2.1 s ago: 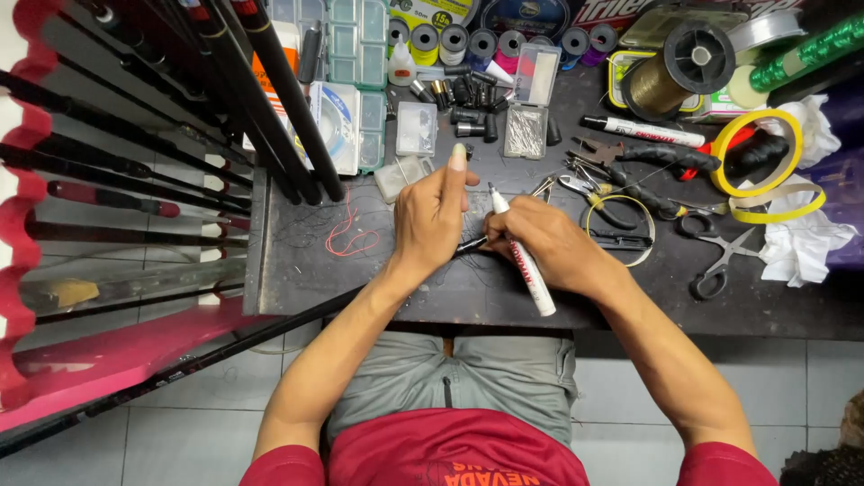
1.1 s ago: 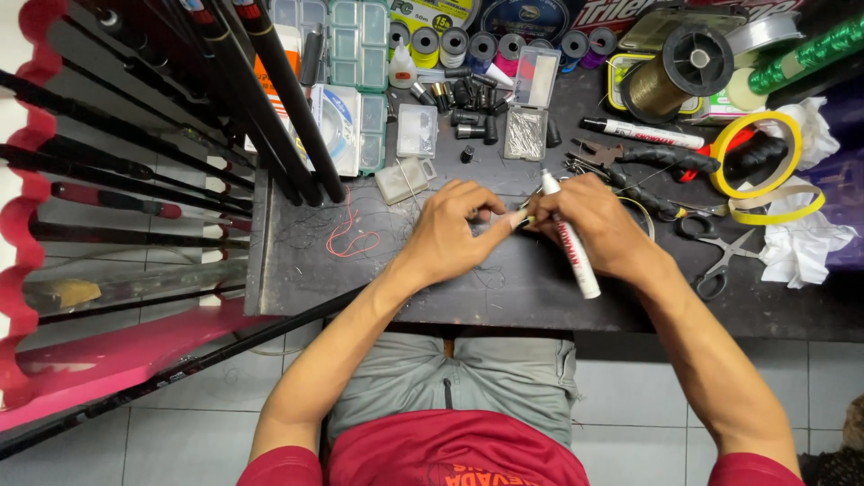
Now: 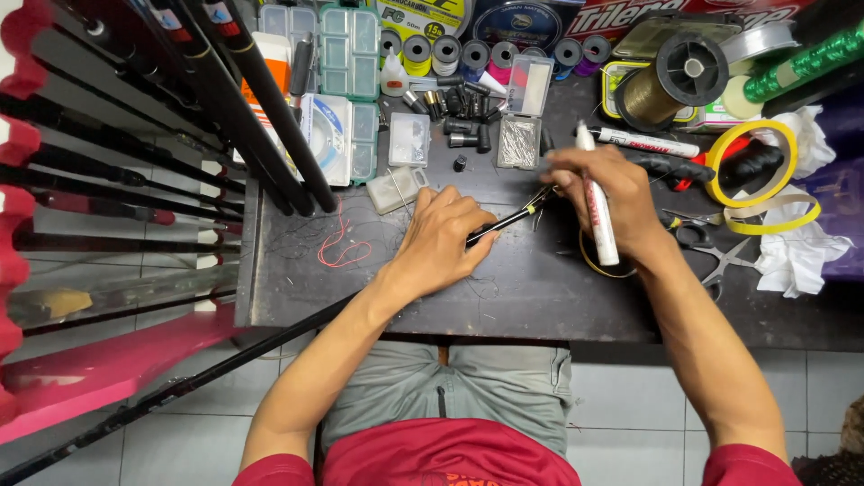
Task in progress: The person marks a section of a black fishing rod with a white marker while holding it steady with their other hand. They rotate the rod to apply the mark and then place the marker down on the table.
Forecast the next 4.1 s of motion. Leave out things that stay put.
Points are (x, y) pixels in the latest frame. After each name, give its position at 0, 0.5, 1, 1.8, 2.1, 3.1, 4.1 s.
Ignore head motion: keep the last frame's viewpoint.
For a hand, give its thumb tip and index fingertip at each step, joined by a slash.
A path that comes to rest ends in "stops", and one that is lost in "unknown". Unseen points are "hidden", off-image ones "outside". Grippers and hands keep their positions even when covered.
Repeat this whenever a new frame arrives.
white marker: (595, 197) (569, 211) (647, 205) (617, 180) (625, 184) (608, 163) (609, 168)
slim metal tool: (540, 196) (521, 199) (515, 188) stops
right hand: (555, 171)/(547, 158) (544, 212)/(538, 189) (594, 185)/(590, 170) (544, 198)/(544, 198) (549, 190)/(549, 191) (538, 184)/(536, 185) (537, 182)/(536, 186)

